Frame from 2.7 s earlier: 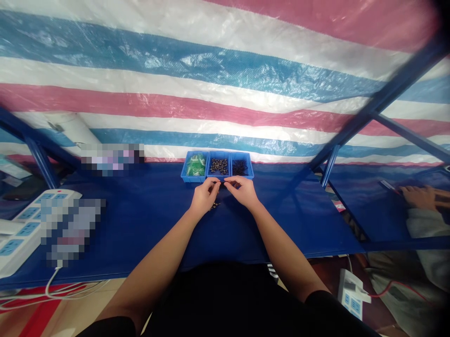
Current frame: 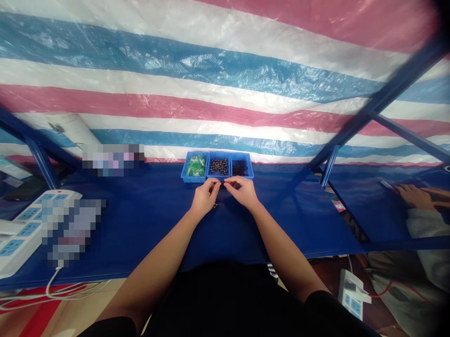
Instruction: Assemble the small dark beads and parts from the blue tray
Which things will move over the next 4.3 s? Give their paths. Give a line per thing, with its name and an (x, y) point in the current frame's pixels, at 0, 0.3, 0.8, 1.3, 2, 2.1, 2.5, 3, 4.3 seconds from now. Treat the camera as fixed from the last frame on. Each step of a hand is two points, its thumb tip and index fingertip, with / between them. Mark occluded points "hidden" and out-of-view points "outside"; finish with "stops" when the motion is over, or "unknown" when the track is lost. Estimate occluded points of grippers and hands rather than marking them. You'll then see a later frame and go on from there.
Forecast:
small dark bead part: (222, 183) (221, 183) (223, 182) (241, 170) hidden hidden hidden hidden hidden
right hand: (226, 184)/(225, 181) (225, 186)/(224, 182) (226, 185)/(224, 182) (243, 174)/(242, 170) (226, 190)/(226, 189) (228, 190)/(227, 190) (228, 186)/(226, 185) (228, 185)/(226, 183) (228, 187)/(227, 187)

